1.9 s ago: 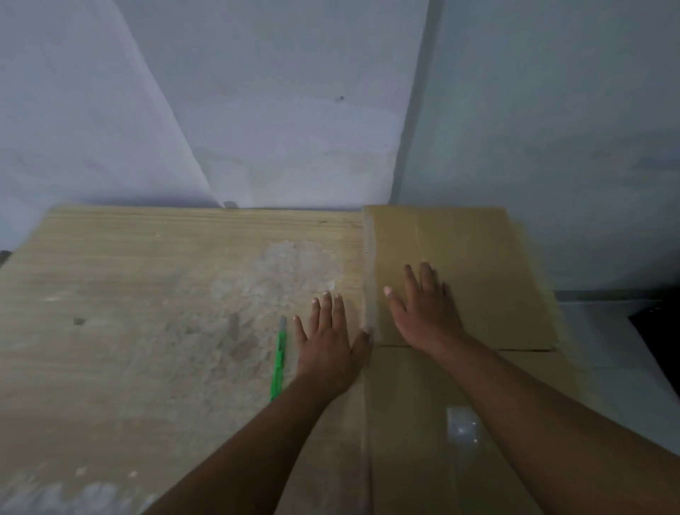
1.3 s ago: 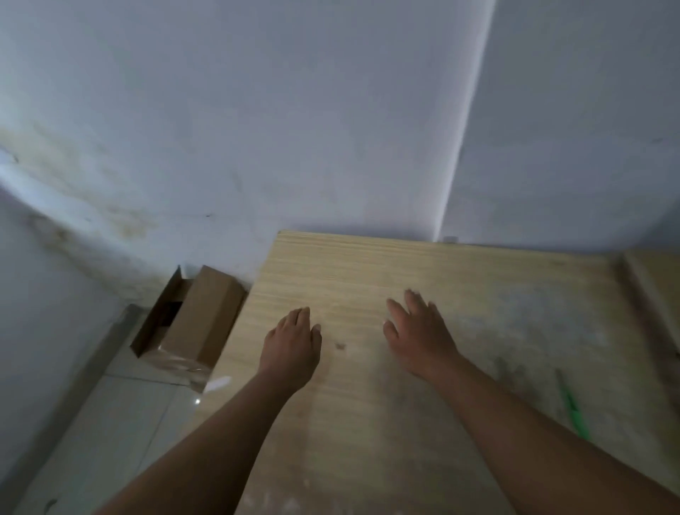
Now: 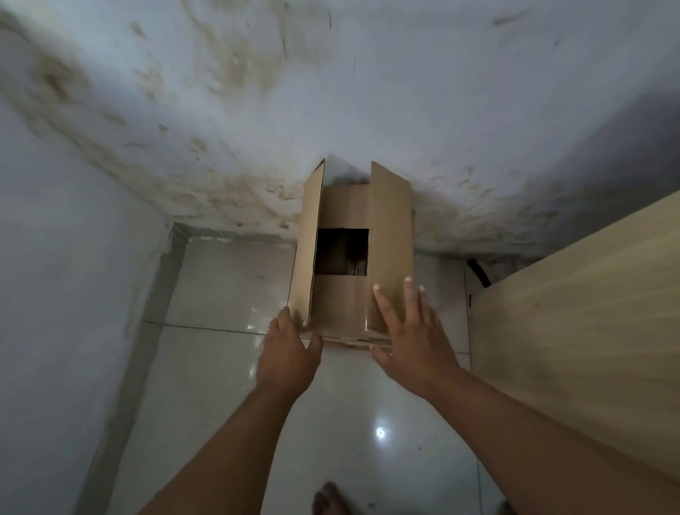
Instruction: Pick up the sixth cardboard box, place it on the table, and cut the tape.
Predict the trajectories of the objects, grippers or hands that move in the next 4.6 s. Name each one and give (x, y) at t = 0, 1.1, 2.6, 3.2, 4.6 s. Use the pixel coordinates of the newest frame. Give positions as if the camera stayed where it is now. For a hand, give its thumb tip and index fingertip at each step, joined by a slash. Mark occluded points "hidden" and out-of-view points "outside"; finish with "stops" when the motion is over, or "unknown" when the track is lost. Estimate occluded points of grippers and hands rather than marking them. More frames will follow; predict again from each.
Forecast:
brown cardboard box: (351, 258) (409, 213) outside outside outside
left hand: (317, 334)/(292, 311) (324, 354)/(317, 296) unknown
right hand: (371, 341)/(381, 284) (521, 363)/(503, 262) outside unknown

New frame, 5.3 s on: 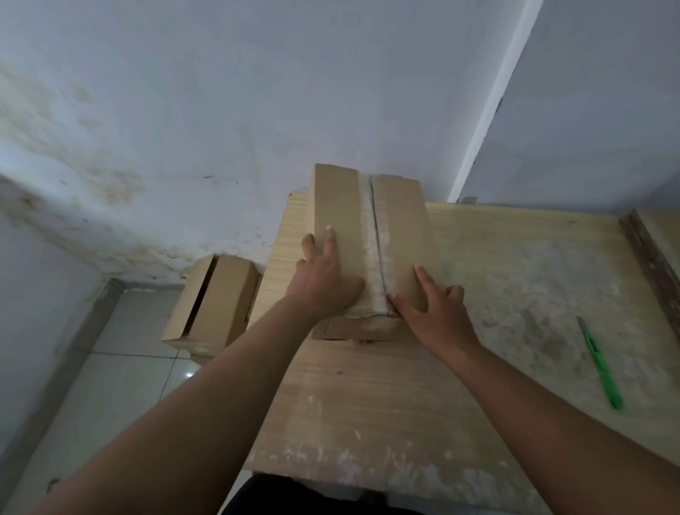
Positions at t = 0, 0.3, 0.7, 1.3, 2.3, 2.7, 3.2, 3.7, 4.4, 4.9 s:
brown cardboard box: (370, 250) (374, 263) (372, 257) (376, 260) (375, 262) (372, 275) (375, 275) (374, 279) (364, 253) (371, 249)
green utility knife: (601, 366) (601, 366) (601, 366) (596, 347) (427, 236) (402, 215) (375, 191) (374, 205) (374, 228) (382, 253)
left hand: (362, 279)/(330, 228) (366, 293)/(338, 250) (379, 294)/(365, 252) (400, 268)/(377, 234) (376, 230)/(364, 208) (363, 184)/(363, 192) (366, 182)/(360, 193) (365, 183)/(361, 193) (350, 277)/(340, 236) (361, 324)/(349, 254)
right hand: (391, 292)/(420, 265) (385, 312)/(418, 277) (416, 303)/(413, 277) (582, 362)/(608, 361) (422, 241)/(423, 238) (399, 218)/(402, 220) (376, 198)/(378, 208) (373, 218)/(375, 225) (375, 235)/(382, 220) (384, 264)/(380, 269)

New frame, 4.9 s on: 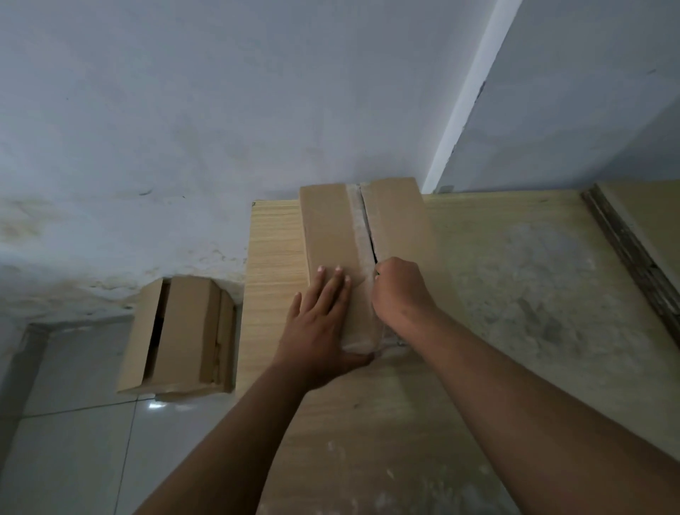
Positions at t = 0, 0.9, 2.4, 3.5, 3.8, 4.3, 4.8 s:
brown cardboard box: (372, 265) (389, 264) (377, 261) (373, 254) (372, 254) (371, 256) (393, 274)
green utility knife: (383, 268) (414, 327) (429, 328) (429, 331) (423, 343) (482, 352) (467, 260)
left hand: (376, 353)/(347, 274) (392, 326)/(384, 266) (370, 323)/(389, 279) (398, 291)/(353, 234) (400, 291)/(353, 236) (399, 290)/(352, 234) (392, 309)/(396, 266)
right hand: (387, 278)/(381, 284) (420, 334)/(414, 324) (444, 328)/(426, 317) (442, 360)/(435, 324) (435, 377)/(431, 341) (494, 385)/(492, 347) (475, 276)/(472, 251)

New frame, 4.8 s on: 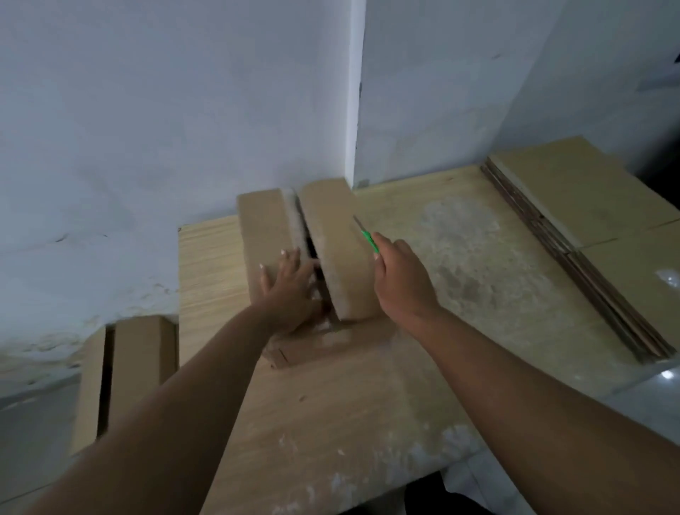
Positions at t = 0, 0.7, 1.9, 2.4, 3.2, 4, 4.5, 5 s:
brown cardboard box: (314, 268) (370, 300) (376, 270) (375, 264) (387, 260) (381, 258) (416, 246) (354, 265)
green utility knife: (371, 241) (415, 229) (448, 241) (456, 306) (454, 301) (477, 302) (433, 260) (435, 271)
left hand: (319, 300)/(318, 260) (385, 341)/(352, 308) (406, 333)/(388, 272) (395, 328)/(381, 284) (396, 325)/(396, 282) (389, 318)/(386, 281) (419, 263)/(365, 273) (377, 300)/(332, 282)
right hand: (379, 253)/(375, 232) (422, 238)/(426, 251) (449, 254)/(437, 263) (467, 309)/(445, 298) (465, 292)/(446, 296) (484, 287)/(468, 294) (441, 261)/(422, 246) (444, 278)/(426, 258)

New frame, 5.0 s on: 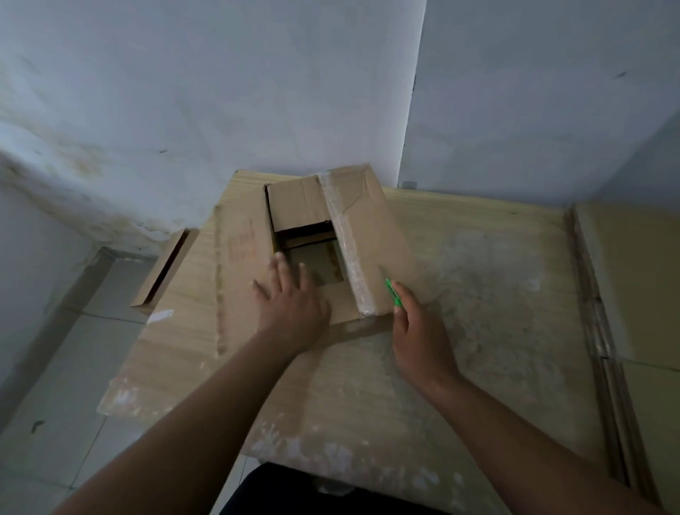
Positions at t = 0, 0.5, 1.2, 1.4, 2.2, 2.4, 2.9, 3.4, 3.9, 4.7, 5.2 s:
green utility knife: (393, 293) (368, 342) (439, 332) (445, 321) (395, 332) (393, 329) (387, 320) (396, 316) (385, 318) (483, 323) (495, 349)
left hand: (327, 294)/(299, 259) (359, 285)/(357, 235) (362, 278)/(354, 228) (367, 271)/(338, 228) (380, 289)/(366, 304) (381, 286)/(369, 302) (376, 285)/(365, 304) (376, 284)/(367, 306) (377, 288)/(364, 307) (369, 291)/(359, 310) (377, 287)/(363, 309)
right hand: (397, 304)/(393, 277) (382, 388)/(373, 347) (455, 370)/(448, 329) (450, 337)/(447, 302) (413, 363)/(403, 327) (409, 347)/(398, 312) (403, 331)/(389, 326) (417, 325)/(400, 318) (410, 326)/(393, 324) (501, 343)/(491, 315) (384, 306)/(409, 256)

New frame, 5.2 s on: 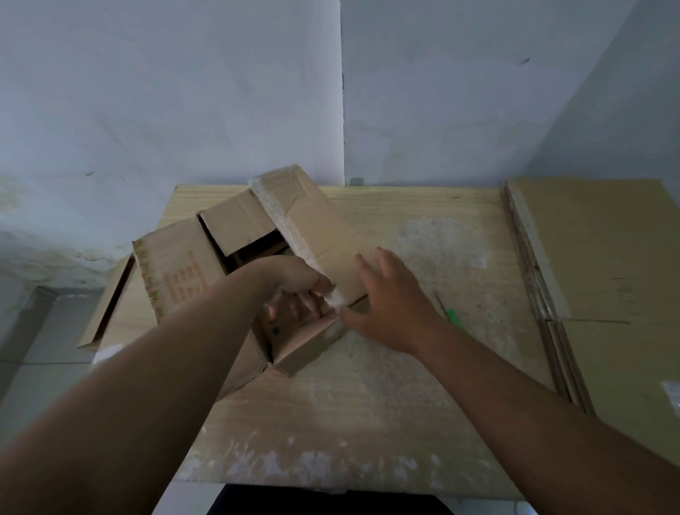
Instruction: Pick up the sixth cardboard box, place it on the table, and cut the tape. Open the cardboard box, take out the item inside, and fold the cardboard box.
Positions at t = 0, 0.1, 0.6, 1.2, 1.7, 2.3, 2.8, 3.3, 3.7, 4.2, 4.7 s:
brown cardboard box: (280, 269) (283, 269) (274, 262) (239, 254) (241, 264) (243, 302) (249, 299) (261, 289) (264, 288) (261, 286) (251, 293)
left hand: (333, 287)/(323, 311) (334, 270)/(325, 307) (316, 330)/(298, 284) (248, 278)/(227, 294) (239, 338)/(241, 329) (222, 270)/(206, 221) (215, 268)/(194, 218) (225, 267)/(197, 217) (222, 268)/(204, 219) (220, 266)/(207, 219) (216, 270)/(204, 222)
right hand: (340, 305)/(360, 251) (326, 311)/(352, 253) (380, 276)/(377, 277) (340, 305)/(344, 308) (336, 308)/(388, 302) (306, 317)/(327, 273) (266, 270)/(278, 224) (288, 211)/(296, 186) (304, 212)/(296, 195) (318, 263)/(339, 235) (322, 298)/(351, 318)

